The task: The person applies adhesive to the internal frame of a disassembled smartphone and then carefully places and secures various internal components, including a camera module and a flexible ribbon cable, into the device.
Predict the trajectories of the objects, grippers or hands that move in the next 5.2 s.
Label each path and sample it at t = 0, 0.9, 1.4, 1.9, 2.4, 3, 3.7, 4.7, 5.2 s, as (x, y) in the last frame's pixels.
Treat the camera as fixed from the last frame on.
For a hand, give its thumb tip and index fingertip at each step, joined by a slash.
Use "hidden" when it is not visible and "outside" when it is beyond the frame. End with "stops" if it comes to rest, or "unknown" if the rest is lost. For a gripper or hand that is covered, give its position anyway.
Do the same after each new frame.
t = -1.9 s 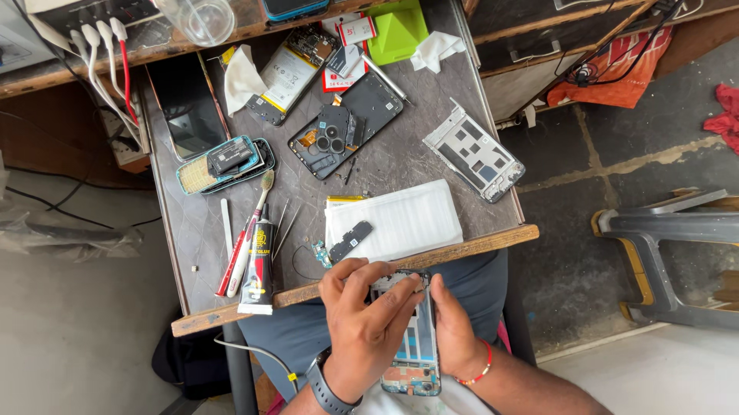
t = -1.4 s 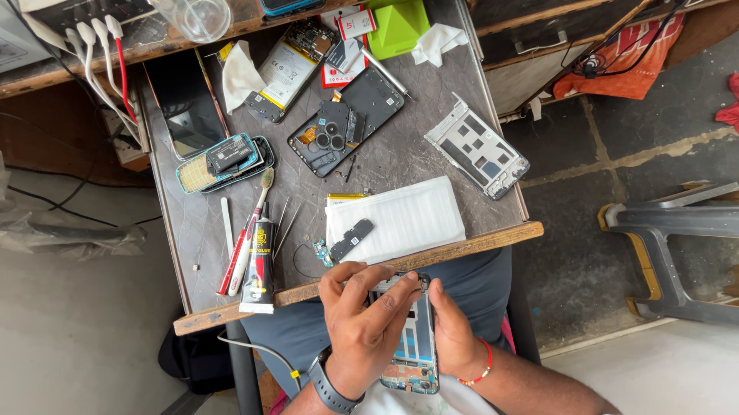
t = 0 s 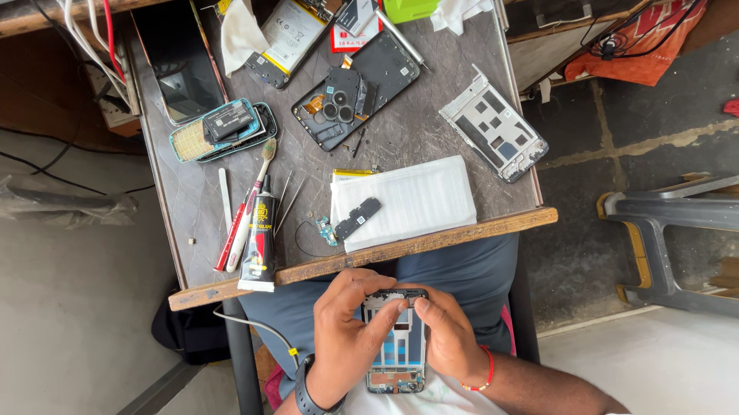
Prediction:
phone frame with blue adhesive strips: (397, 342) (398, 349) (398, 350) (396, 351) (398, 343) (403, 337) (402, 328) (440, 281) (426, 295)
left hand: (401, 304)/(390, 283) (402, 305)/(387, 295) (402, 310)/(383, 298) (398, 307)/(381, 298) (376, 292)/(367, 267) (337, 249)/(326, 222) (324, 151)/(315, 139) (160, 230)/(157, 223) (271, 261)/(234, 228)
right hand: (423, 300)/(393, 294) (420, 304)/(400, 314) (416, 306)/(393, 307) (416, 299)/(398, 305) (425, 293)/(398, 291) (422, 304)/(400, 268) (413, 304)/(407, 257) (458, 254)/(456, 230) (437, 264)/(423, 262)

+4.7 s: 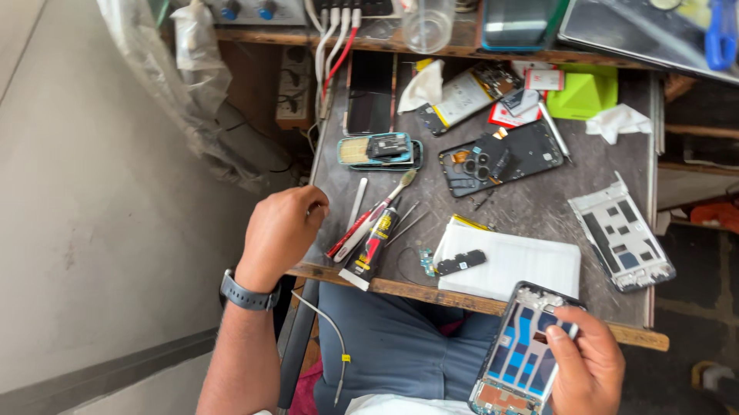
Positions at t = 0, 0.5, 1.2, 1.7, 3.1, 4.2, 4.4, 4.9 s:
phone frame with blue adhesive strips: (525, 352) (506, 358) (499, 390) outside (512, 369) stops
glue tube: (372, 247) (386, 242) (501, 351) (483, 387) (443, 358) (461, 356) (466, 359) (466, 363)
black glue cap: (396, 202) (396, 202) (519, 302) hidden (426, 257) stops
left hand: (322, 209)/(321, 203) (389, 268)/(371, 229) (480, 363)/(477, 328) (437, 289)/(430, 285) (451, 367)/(458, 321) (476, 363)/(473, 319) (479, 366)/(477, 319) (480, 369)/(479, 323)
right hand: (552, 333)/(557, 309) (526, 334)/(512, 326) (487, 373)/(486, 360) outside/(486, 394) (499, 362)/(508, 343) (495, 367)/(506, 347) stops

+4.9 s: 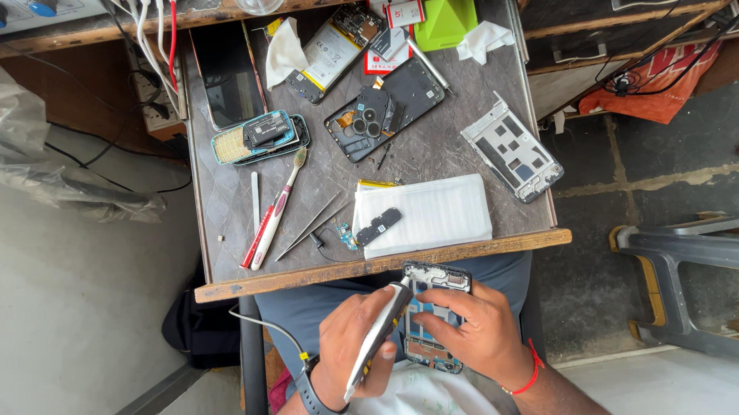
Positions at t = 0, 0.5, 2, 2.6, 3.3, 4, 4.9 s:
phone frame with blue adhesive strips: (435, 317) (437, 315) (436, 344) (438, 350) (436, 349) (433, 352) (439, 348)
glue tube: (378, 337) (371, 338) (420, 360) (417, 363) (414, 364) stops
black glue cap: (316, 240) (316, 240) (389, 298) (405, 308) (402, 314) (398, 317) (418, 323)
left hand: (396, 335)/(387, 289) (391, 334)/(382, 289) (382, 303)/(384, 277) (399, 314)/(402, 294) (399, 315)/(402, 298) (393, 321)/(397, 301) (421, 361)/(421, 304)
right hand: (419, 320)/(424, 297) (420, 317)/(425, 295) (417, 382)/(420, 341) (416, 394)/(422, 345) (414, 392)/(417, 342) (414, 396)/(414, 348) (416, 387)/(418, 332)

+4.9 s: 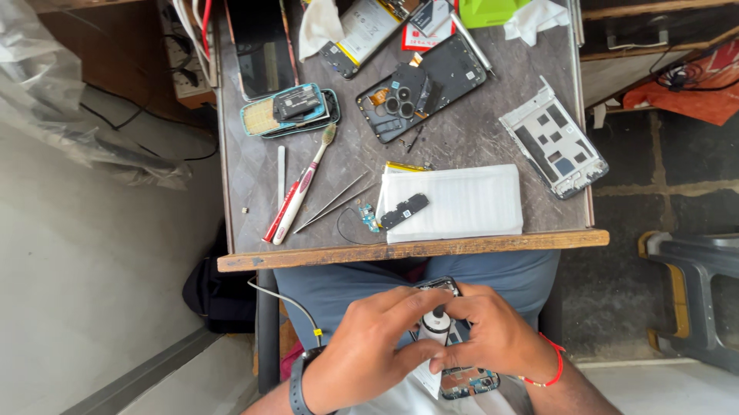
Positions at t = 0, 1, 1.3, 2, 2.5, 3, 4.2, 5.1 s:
phone frame with blue adhesive strips: (457, 339) (445, 325) (446, 315) (484, 264) (494, 243) (492, 244) (491, 243) (565, 241)
glue tube: (431, 348) (266, 237) (292, 215) stops
black glue cap: (439, 311) (337, 175) (333, 170) stops
small blue circuit board with wire: (368, 217) (368, 221) (371, 245) (348, 201) stops
orange ribbon cable: (416, 60) (416, 60) (416, 60) (416, 60) (413, 58) (411, 57) (419, 31) (426, 82)
black camera lens cover plate: (405, 92) (405, 92) (405, 92) (405, 92) (413, 78) (397, 106) (382, 113) (382, 113)
left hand: (441, 351)/(447, 293) (354, 225)/(360, 215) (360, 256)/(358, 232) (389, 117)/(384, 76) (400, 97)/(409, 44) (390, 88)/(389, 77) (392, 45)/(391, 38) (371, 203)/(371, 180)
right hand: (431, 375)/(437, 320) (438, 313)/(438, 273) (441, 300)/(472, 230) (481, 245)/(506, 185) (491, 223)/(516, 163) (490, 224)/(515, 164) (488, 225)/(514, 165) (562, 216)/(586, 150)

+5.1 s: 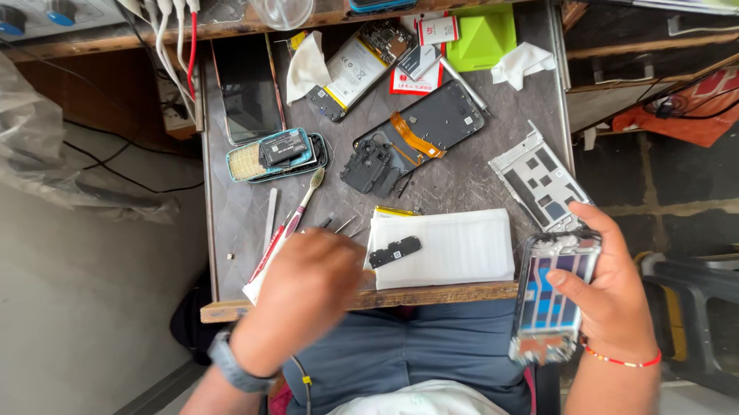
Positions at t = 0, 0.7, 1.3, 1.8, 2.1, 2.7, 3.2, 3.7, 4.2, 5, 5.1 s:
phone frame with blue adhesive strips: (553, 297) (553, 308) (557, 309) (585, 377) (555, 346) (532, 321) (498, 297) (498, 298) (495, 295) (499, 287) (496, 287)
white foam pouch: (442, 248) (459, 243) (428, 170) (566, 315) (576, 315) (596, 314) stops
light blue keypad phone: (273, 156) (273, 156) (273, 156) (273, 156) (273, 156) (273, 156) (273, 156) (272, 154) (239, 189) (255, 170) (255, 170)
motherboard with blue patch: hidden hidden (442, 241) (442, 241) (446, 240) (483, 229) stops
left hand: (359, 266)/(358, 243) (422, 247)/(415, 233) (376, 193)/(367, 175) (512, 310)/(508, 271) (439, 259)/(442, 209) (449, 246)/(443, 205) (248, 201)/(227, 169) (258, 189)/(241, 149) (226, 225)/(210, 186) (370, 197)/(352, 145) (364, 186)/(345, 139)
right hand: (549, 273)/(571, 205) (552, 278)/(572, 211) (555, 280)/(578, 215) (600, 396)/(594, 292) (559, 318)/(562, 241) (526, 284)/(538, 218) (493, 265)/(502, 200) (490, 263)/(500, 198) (487, 263)/(499, 199) (493, 255)/(507, 192) (492, 255)/(506, 191)

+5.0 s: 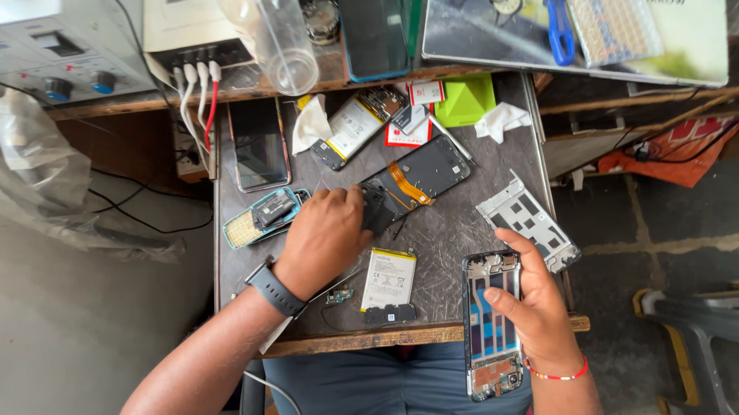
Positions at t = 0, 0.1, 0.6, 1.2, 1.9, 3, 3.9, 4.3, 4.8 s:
phone frame with blue adhesive strips: (493, 325) (490, 325) (491, 326) (492, 327) (486, 325) (485, 320) (452, 367) (441, 400) (442, 409)
orange ribbon cable: (408, 186) (408, 186) (408, 186) (368, 221) (393, 204) stops
black phone back cover: (416, 181) (416, 181) (416, 177) (374, 220) (396, 200) stops
black camera lens cover plate: (373, 205) (369, 203) (383, 192) (342, 228) (368, 202) (367, 211) stops
tiny camera module: hidden hidden hidden (431, 155) (431, 155) hidden (408, 322) (404, 354) (401, 361)
left hand: (370, 240)/(354, 193) (364, 230)/(347, 188) (384, 226)/(368, 158) (339, 262)/(330, 190) (365, 227)/(370, 161) (440, 159)/(433, 155) (393, 325)/(403, 318) (394, 364)/(400, 359) (398, 366)/(395, 342)
right hand: (486, 294)/(496, 234) (485, 294)/(495, 234) (485, 295)/(495, 236) (486, 297)/(494, 238) (481, 295)/(488, 237) (477, 292)/(486, 233) (440, 344)/(442, 281) (426, 378)/(428, 313) (427, 383)/(430, 320)

